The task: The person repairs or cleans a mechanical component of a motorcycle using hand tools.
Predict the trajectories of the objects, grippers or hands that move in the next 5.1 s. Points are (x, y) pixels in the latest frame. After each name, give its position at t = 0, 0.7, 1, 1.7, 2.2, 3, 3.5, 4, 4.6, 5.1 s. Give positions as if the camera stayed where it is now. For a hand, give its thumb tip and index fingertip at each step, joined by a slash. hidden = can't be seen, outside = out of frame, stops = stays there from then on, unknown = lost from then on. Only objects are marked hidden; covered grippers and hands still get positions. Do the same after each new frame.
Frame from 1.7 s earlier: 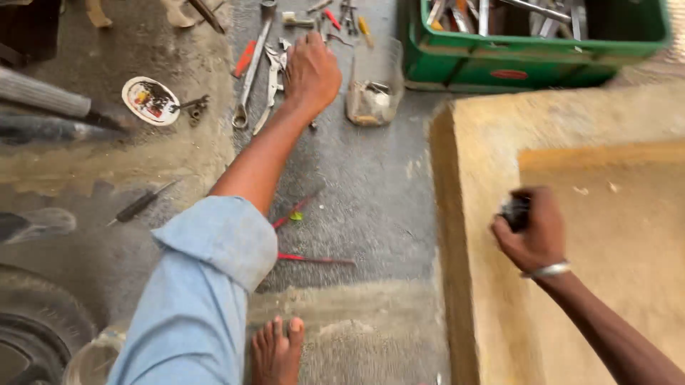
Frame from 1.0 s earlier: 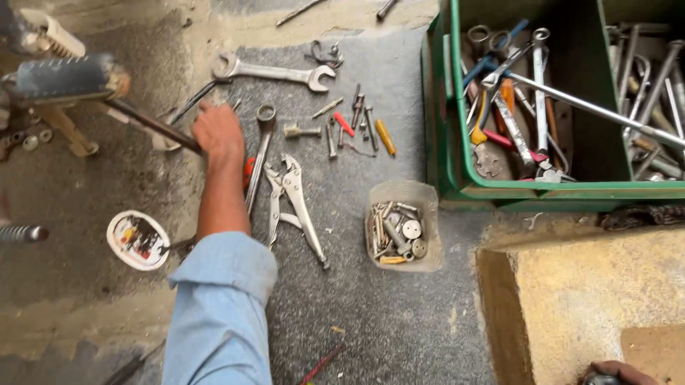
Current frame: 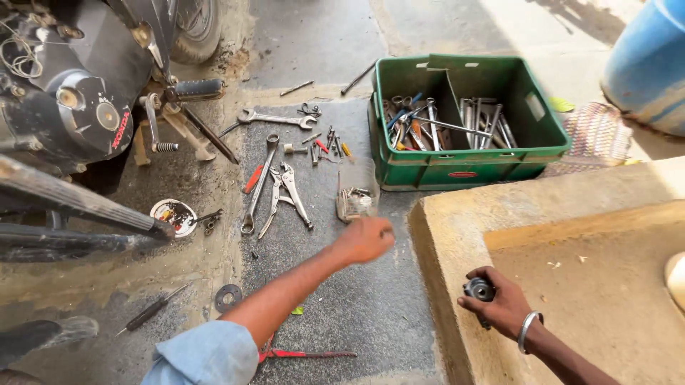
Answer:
round black and silver speedometer drive housing: (479, 290) outside outside outside outside outside outside outside outside outside
thin flat-tipped metal rod: (385, 233) hidden hidden hidden outside outside outside outside outside outside
left hand: (387, 232)/(385, 232) (385, 383)/outside outside outside outside outside outside unknown
right hand: (459, 299)/(468, 281) outside outside outside outside outside outside outside outside outside

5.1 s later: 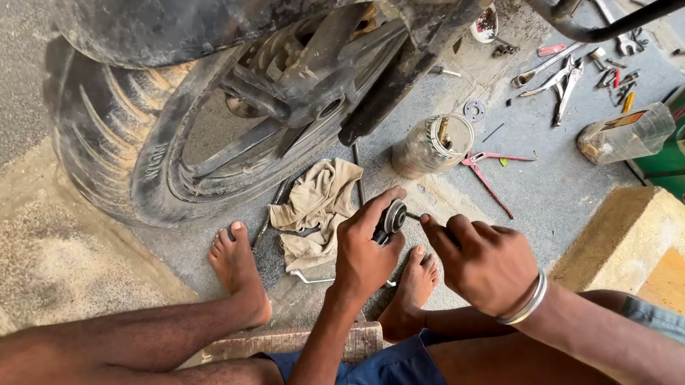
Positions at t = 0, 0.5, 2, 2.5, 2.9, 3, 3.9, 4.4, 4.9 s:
round black and silver speedometer drive housing: (392, 218) (386, 231) (386, 241) (395, 226) (399, 220) (397, 218) (388, 207) (406, 211) (411, 214)
thin flat-tipped metal rod: (417, 217) (407, 225) (408, 236) (426, 223) (422, 218) (418, 221) (433, 219) (431, 213) (434, 228)
left hand: (397, 232)/(396, 190) (398, 254)/(400, 207) (389, 266)/(392, 223) (405, 247)/(393, 205) (409, 235)/(394, 197) (406, 233)/(392, 196) (399, 220)/(382, 190) (412, 226)/(403, 192) (416, 227)/(409, 195)
right hand: (442, 243)/(422, 217) (435, 231)/(417, 220) (430, 254)/(420, 230) (451, 238)/(435, 216) (434, 230)/(435, 224) (435, 233)/(429, 224) (465, 237)/(448, 216) (453, 232)/(447, 210) (457, 251)/(442, 228)

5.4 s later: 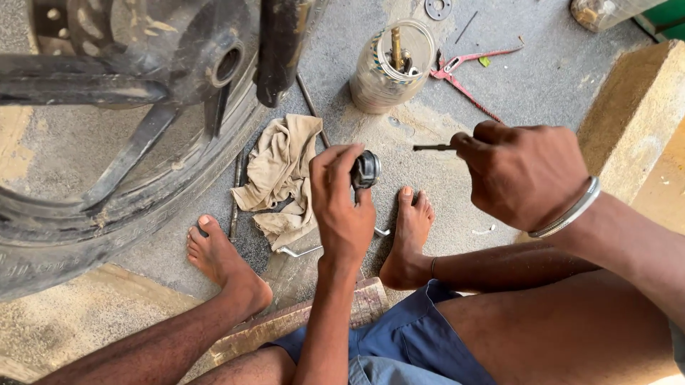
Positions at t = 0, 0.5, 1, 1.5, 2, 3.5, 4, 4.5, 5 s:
round black and silver speedometer drive housing: (365, 170) (378, 181) (372, 171) (346, 153) (329, 185) (350, 178) (353, 179) (341, 183) (287, 179)
thin flat-tipped metal rod: (437, 148) (457, 138) (451, 139) (414, 150) (359, 177) (384, 175) (405, 175) (409, 153) (361, 145)
left hand: (364, 174)/(361, 147) (365, 186)/(370, 165) (355, 179)/(363, 162) (355, 179)/(352, 157) (347, 215)/(337, 181) (364, 202)/(342, 159) (360, 201)/(340, 159) (359, 197)/(339, 161) (311, 182)/(290, 161)
right hand: (477, 155)/(461, 142) (505, 147)/(494, 136) (498, 143)/(484, 131) (456, 147)/(440, 146) (405, 176)/(371, 165) (415, 178)/(404, 166) (435, 171)/(429, 170) (436, 156)/(439, 152) (378, 156)/(367, 146)

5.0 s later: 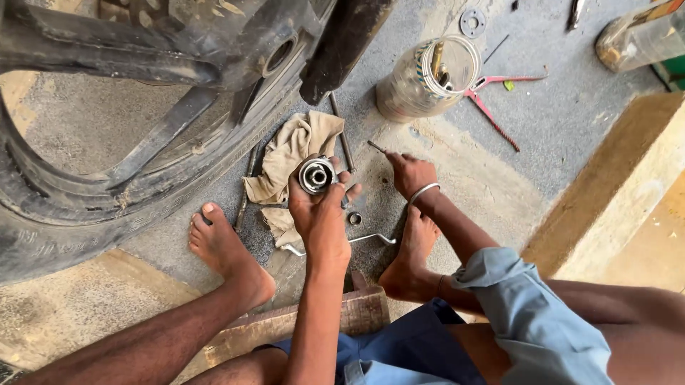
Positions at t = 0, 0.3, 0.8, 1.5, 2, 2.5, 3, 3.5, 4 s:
round black and silver speedometer drive housing: (317, 176) (323, 177) (324, 179) (367, 163) (385, 174) (390, 182) (402, 186) (399, 187) (408, 192)
thin flat-tipped metal rod: (380, 149) (381, 158) (392, 156) (405, 171) (416, 190) (418, 202) (436, 189) (432, 205) (437, 210)
left hand: (341, 182)/(322, 158) (346, 185)/(326, 157) (347, 189)/(327, 166) (380, 188)/(374, 141) (387, 204)/(393, 151) (395, 209)/(406, 157) (396, 214)/(416, 163) (395, 209)/(413, 169) (400, 212)/(422, 175)
right hand: (396, 162)/(386, 151) (397, 170)/(389, 161) (392, 165)/(396, 159) (447, 192)/(423, 171) (464, 228)/(426, 189) (464, 226)/(434, 202) (477, 227)/(453, 188) (481, 251)/(448, 211) (489, 244)/(456, 218)

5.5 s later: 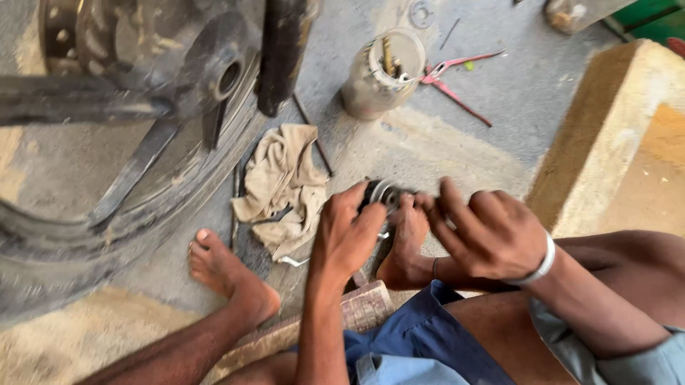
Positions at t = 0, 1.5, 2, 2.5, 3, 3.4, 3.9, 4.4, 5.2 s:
round black and silver speedometer drive housing: (382, 197) (359, 183) (371, 200) (384, 192) (371, 193) (357, 190) (346, 197) (339, 188) (329, 197)
thin flat-tipped metal rod: (411, 196) (402, 180) (393, 199) (403, 200) (390, 207) (365, 207) (358, 209) (347, 205) (349, 216)
left hand: (375, 206)/(383, 209) (360, 207)/(375, 161) (341, 175)/(393, 181) (357, 170)/(399, 174) (340, 166)/(392, 171) (327, 167)/(383, 167) (321, 168)/(376, 181) (308, 175)/(348, 158) (303, 186)/(335, 173)
right hand: (442, 210)/(424, 187) (445, 208)/(422, 180) (434, 236)/(408, 192) (436, 261)/(417, 202) (415, 217)/(402, 206) (390, 245)/(382, 207) (390, 253)/(371, 207) (385, 249)/(363, 204) (382, 260)/(361, 218)

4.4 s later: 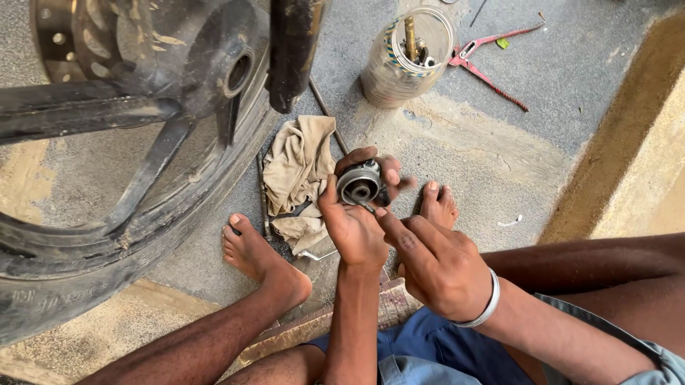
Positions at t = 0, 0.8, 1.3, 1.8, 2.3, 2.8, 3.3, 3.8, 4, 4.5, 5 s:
round black and silver speedometer drive housing: (361, 187) (350, 197) (376, 196) (374, 207) (357, 204) (352, 198) (359, 211) (346, 214) (341, 215) (349, 202) (337, 181)
thin flat-tipped metal rod: (369, 206) (372, 219) (393, 208) (392, 222) (384, 219) (385, 215) (380, 222) (370, 234) (376, 230) (366, 208) (393, 201)
left hand: (328, 173)/(371, 155) (322, 185)/(357, 172) (359, 204)/(369, 144) (350, 201)/(365, 202) (331, 191)/(345, 194) (327, 193)/(344, 193) (337, 197)/(350, 206) (322, 208)/(344, 209) (327, 208)/(352, 201) (334, 194)/(353, 189) (314, 170)/(328, 157)
right hand: (410, 254)/(387, 207) (407, 266)/(384, 222) (419, 251)/(409, 203) (438, 263)/(407, 220) (436, 251)/(402, 216) (453, 263)/(410, 213) (425, 248)/(388, 218) (398, 244)/(374, 232) (405, 235)/(378, 234) (392, 222)/(373, 210) (428, 216)/(408, 198)

